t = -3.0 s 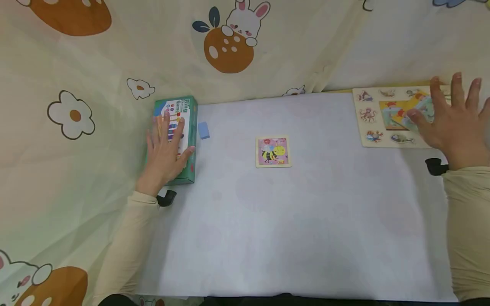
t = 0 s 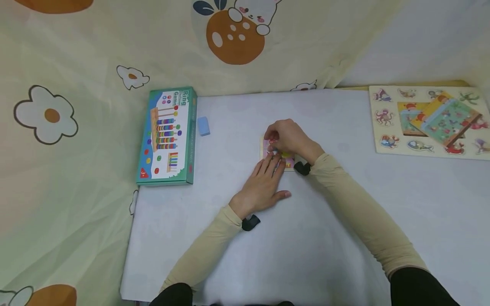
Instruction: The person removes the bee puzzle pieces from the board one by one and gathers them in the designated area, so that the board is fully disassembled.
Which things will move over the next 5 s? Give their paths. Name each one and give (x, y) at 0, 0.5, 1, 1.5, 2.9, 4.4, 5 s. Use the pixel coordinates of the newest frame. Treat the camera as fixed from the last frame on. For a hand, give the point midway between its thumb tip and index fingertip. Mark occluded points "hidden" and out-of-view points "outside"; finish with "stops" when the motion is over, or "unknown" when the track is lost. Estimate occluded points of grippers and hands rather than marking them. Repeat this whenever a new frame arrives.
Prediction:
pink corner puzzle piece with red logo: (269, 144) (269, 143) (268, 144) (275, 135) (311, 115) stops
right hand: (270, 145) (270, 144) (269, 144) (278, 134) (308, 115) (278, 143) (278, 142)

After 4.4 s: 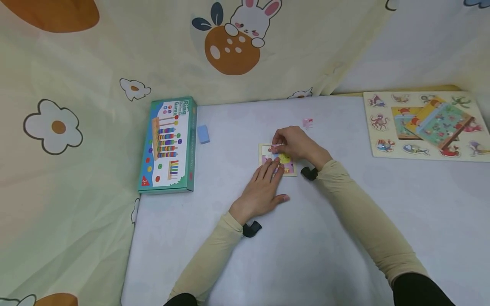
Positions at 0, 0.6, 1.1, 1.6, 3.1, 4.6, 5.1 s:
pink edge puzzle piece: (276, 149) (276, 149) (275, 147) (285, 133) (323, 122) stops
right hand: (276, 148) (276, 148) (277, 144) (287, 130) (327, 120) (288, 152) (287, 152)

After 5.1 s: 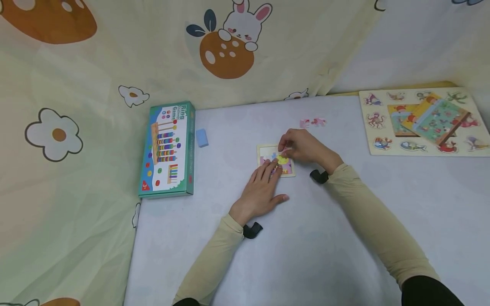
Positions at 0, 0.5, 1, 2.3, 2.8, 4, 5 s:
pink corner puzzle piece with yellow patch: (285, 150) (285, 149) (284, 151) (321, 125) (337, 120) stops
right hand: (285, 152) (285, 150) (285, 152) (327, 123) (343, 117) (336, 117) (268, 157)

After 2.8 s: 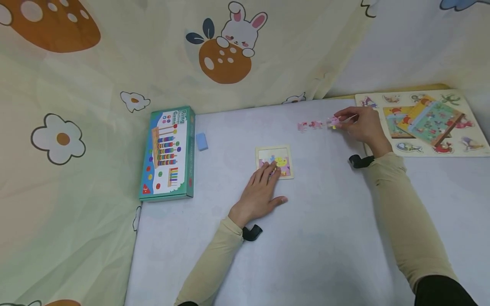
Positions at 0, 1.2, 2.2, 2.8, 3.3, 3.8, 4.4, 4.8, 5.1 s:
pink puzzle piece with bee tail: hidden (264, 162) (264, 162) (264, 161) (264, 156) (282, 141) (300, 135) (303, 138) (305, 139)
right hand: (340, 119) (332, 120) (267, 159) (266, 162) (266, 155) (283, 139) (303, 134) (307, 136) (309, 138)

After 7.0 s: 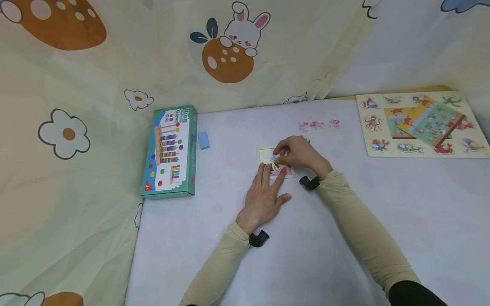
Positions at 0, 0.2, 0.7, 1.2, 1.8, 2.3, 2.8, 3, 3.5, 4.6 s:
puzzle piece with bee stripes and blue wing: (274, 162) (274, 161) (274, 160) (274, 159) (287, 145) (304, 141) (322, 137) stops
right hand: (278, 159) (278, 159) (277, 158) (276, 157) (288, 141) (309, 138) (327, 137) (327, 138) (326, 138) (282, 161)

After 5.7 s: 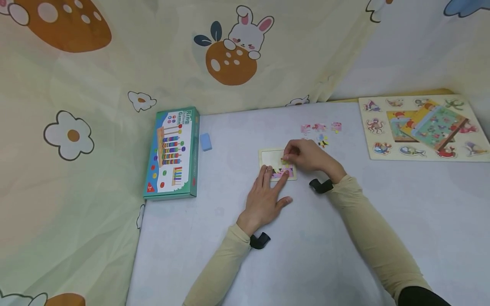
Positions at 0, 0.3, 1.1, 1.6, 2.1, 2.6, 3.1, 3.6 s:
puzzle piece with yellow bee face: (286, 160) (296, 150) (326, 139) (338, 140) stops
right hand: (287, 157) (298, 146) (332, 137) (343, 139) (344, 142) (335, 138) (290, 152) (270, 167)

